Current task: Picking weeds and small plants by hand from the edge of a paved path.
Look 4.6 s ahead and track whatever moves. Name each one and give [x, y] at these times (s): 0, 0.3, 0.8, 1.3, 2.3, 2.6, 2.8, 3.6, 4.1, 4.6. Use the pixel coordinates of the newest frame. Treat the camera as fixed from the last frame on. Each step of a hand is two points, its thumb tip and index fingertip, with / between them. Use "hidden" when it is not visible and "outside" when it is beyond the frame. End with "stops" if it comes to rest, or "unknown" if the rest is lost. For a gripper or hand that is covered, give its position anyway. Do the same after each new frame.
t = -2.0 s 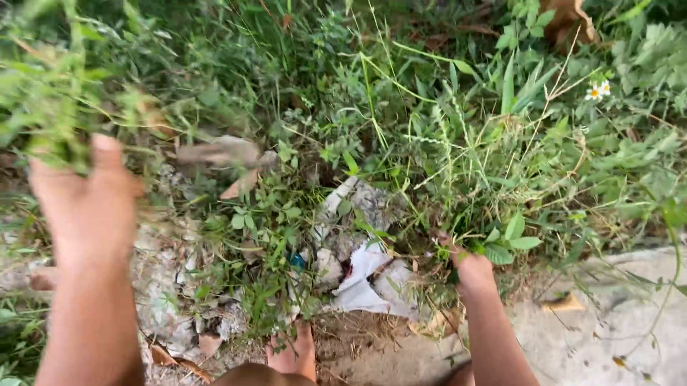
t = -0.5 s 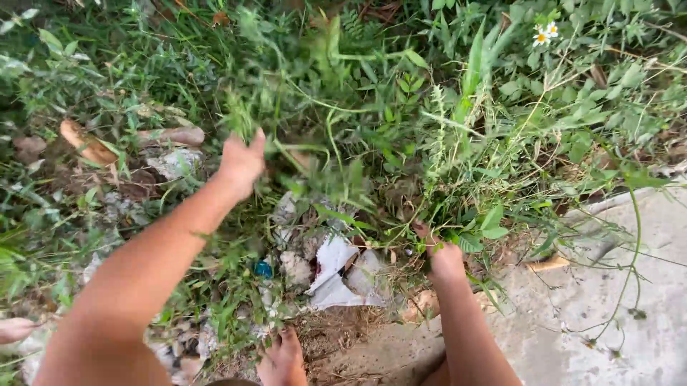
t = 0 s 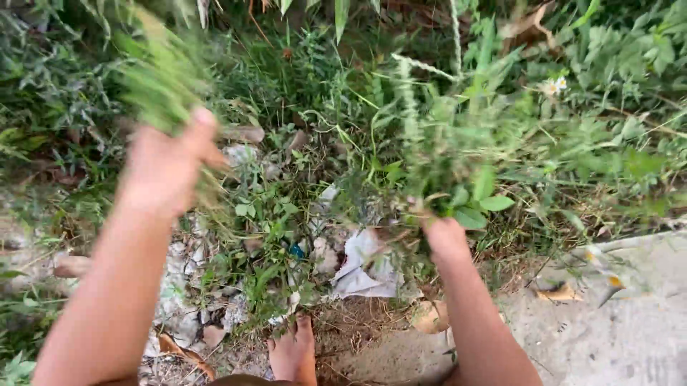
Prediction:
bunch of weeds with grass stalks and small flowers: [445, 172] [365, 173] [325, 177] [79, 202] hidden hidden hidden hidden hidden hidden
long green vine stem with leaves: hidden hidden hidden [282, 166] [282, 166] [282, 166] [316, 126] [353, 238] [390, 219] [190, 164]
left hand: [209, 110]/[200, 103] [348, 231]/[332, 185] [329, 223]/[326, 208] [311, 333]/[304, 323] [302, 309]/[297, 298] [263, 149]/[243, 143] [276, 145]/[262, 152] [290, 251]/[282, 242] [322, 237]/[320, 208] [312, 329]/[303, 310]
right hand: [422, 210]/[424, 208] [346, 226]/[355, 204] [328, 251]/[334, 237] [374, 241]/[385, 213] [420, 217]/[423, 210] [414, 231]/[415, 225] [424, 235]/[424, 228] [441, 192]/[438, 198] [331, 255]/[337, 276] [407, 218]/[414, 205]

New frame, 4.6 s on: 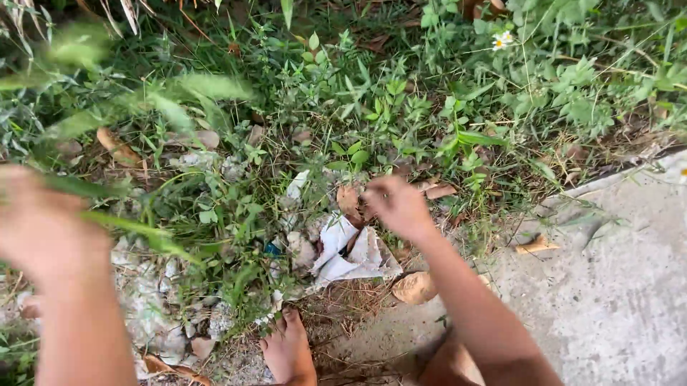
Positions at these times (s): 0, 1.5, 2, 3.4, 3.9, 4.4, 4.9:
long green vine stem with leaves: [97, 182] [271, 121] [332, 119] [157, 109] [178, 110] [140, 118] [106, 143]
handful of small leafy weeds: hidden [403, 234] [526, 229] [339, 106] [384, 133] [365, 120] [370, 154]
left hand: [287, 325]/[275, 308] [284, 186]/[281, 163] [322, 149]/[322, 170] [141, 177]/[155, 192] [157, 173]/[173, 192] [164, 173]/[178, 193] [176, 185]/[186, 201]
right hand: [363, 199]/[369, 184] [401, 220]/[394, 221] [507, 220]/[501, 219] [358, 118]/[351, 107] [407, 115]/[398, 127] [344, 171]/[366, 134] [372, 166]/[374, 170]

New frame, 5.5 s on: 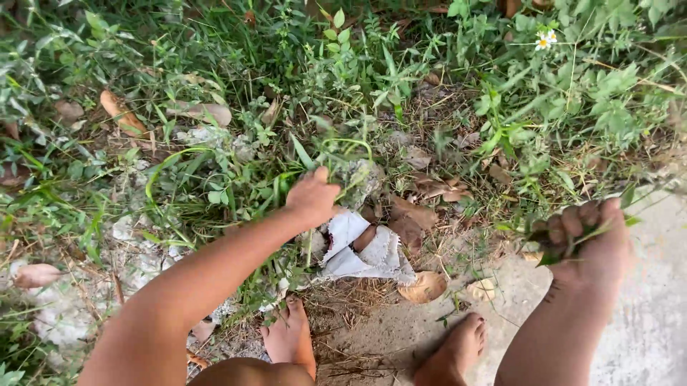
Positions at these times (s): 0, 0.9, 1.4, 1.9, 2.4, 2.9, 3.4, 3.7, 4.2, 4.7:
long green vine stem with leaves: [327, 172] [105, 142] [145, 145] [155, 145] [160, 155] outside outside [32, 135] [57, 142] outside
handful of small leafy weeds: [569, 231] [437, 132] [414, 165] [499, 84] [491, 112] [459, 142] [320, 155] [336, 154] [368, 149] [370, 100]
left hand: [343, 214]/[334, 195] [65, 148]/[80, 155] [132, 153]/[141, 163] [146, 153]/[155, 171] [156, 166]/[161, 180] outside outside [93, 152]/[28, 150] [82, 154]/[83, 153] [13, 175]/[2, 165]
right hand: [623, 199]/[598, 222] [412, 153]/[425, 147] [411, 186]/[415, 193] [458, 104]/[478, 93] [467, 127]/[466, 125] [440, 176]/[478, 134] [322, 198]/[334, 128] [333, 200]/[342, 170] [359, 190]/[366, 166] [342, 131]/[358, 116]

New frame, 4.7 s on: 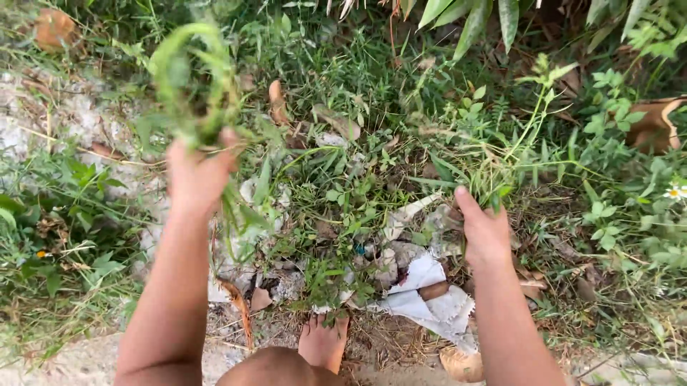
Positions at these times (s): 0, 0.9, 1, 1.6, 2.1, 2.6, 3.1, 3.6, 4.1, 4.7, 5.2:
long green vine stem with leaves: [199, 107] [347, 126] [358, 128] [299, 155] [299, 132] [432, 196] [316, 186] outside outside stops
handful of small leafy weeds: [494, 177] [478, 176] [472, 177] [435, 163] [477, 180] [532, 233] [372, 209] hidden hidden hidden hidden
left hand: [233, 132]/[228, 123] [347, 142]/[349, 124] [343, 149]/[341, 131] [295, 190]/[305, 174] [317, 163]/[316, 144] [424, 238]/[419, 214] [342, 214]/[332, 180] [204, 299]/[182, 289] [128, 217]/[67, 139] [145, 182]/[131, 145] [210, 210]/[248, 170]
right hand: [461, 193]/[474, 186] [466, 193]/[483, 181] [465, 186]/[477, 172] [417, 196]/[416, 178] [466, 195]/[472, 195] [528, 243]/[523, 243] [358, 271]/[373, 197] [427, 194]/[430, 143] [418, 183]/[414, 134] [367, 184]/[356, 134] [306, 195]/[290, 148]

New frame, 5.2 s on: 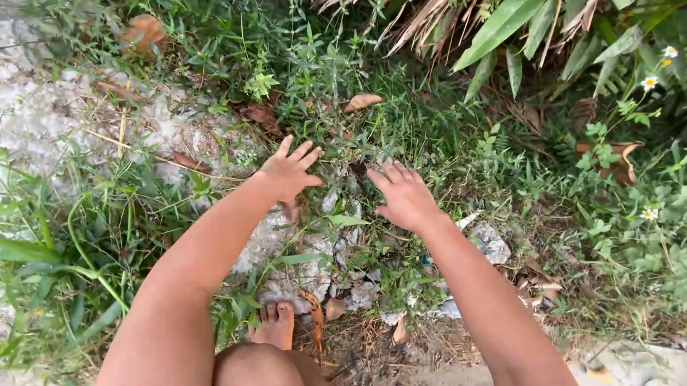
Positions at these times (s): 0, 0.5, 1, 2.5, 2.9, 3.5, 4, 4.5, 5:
clump of grassy weeds with dead leaves: [360, 172] [348, 163] [335, 175] [482, 231] [441, 230] [417, 209] [339, 170] [454, 221] [433, 226]
left hand: [285, 215]/[321, 183] [289, 159]/[294, 154] [318, 193]/[324, 175] [333, 136]/[327, 121] [248, 95]/[254, 118] [207, 177]/[227, 182] [321, 182]/[324, 175] [252, 131]/[212, 44] [291, 145]/[258, 89]
right hand: [377, 213]/[369, 170] [342, 202]/[370, 141] [318, 164]/[318, 146] [522, 208]/[509, 222] [462, 211]/[453, 223] [397, 208]/[398, 213] [339, 193]/[341, 178] [475, 206]/[474, 211] [448, 210]/[447, 215]

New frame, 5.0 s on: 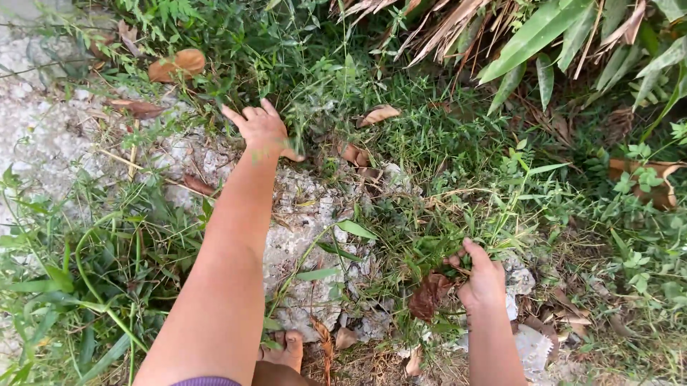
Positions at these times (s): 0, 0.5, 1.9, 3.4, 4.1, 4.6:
clump of grassy weeds with dead leaves: [451, 257] [446, 259] [375, 241] [384, 227] [381, 235] [385, 246]
left hand: [299, 163]/[264, 101] [315, 143]/[301, 120] [336, 227]/[349, 236] [218, 116]/[199, 94] [297, 98]/[296, 103] [181, 144]/[197, 142]
right hand: [469, 241]/[467, 245] [462, 246]/[460, 251] [356, 285]/[390, 227] [371, 245]/[396, 229] [370, 251]/[381, 238] [369, 266]/[379, 249]

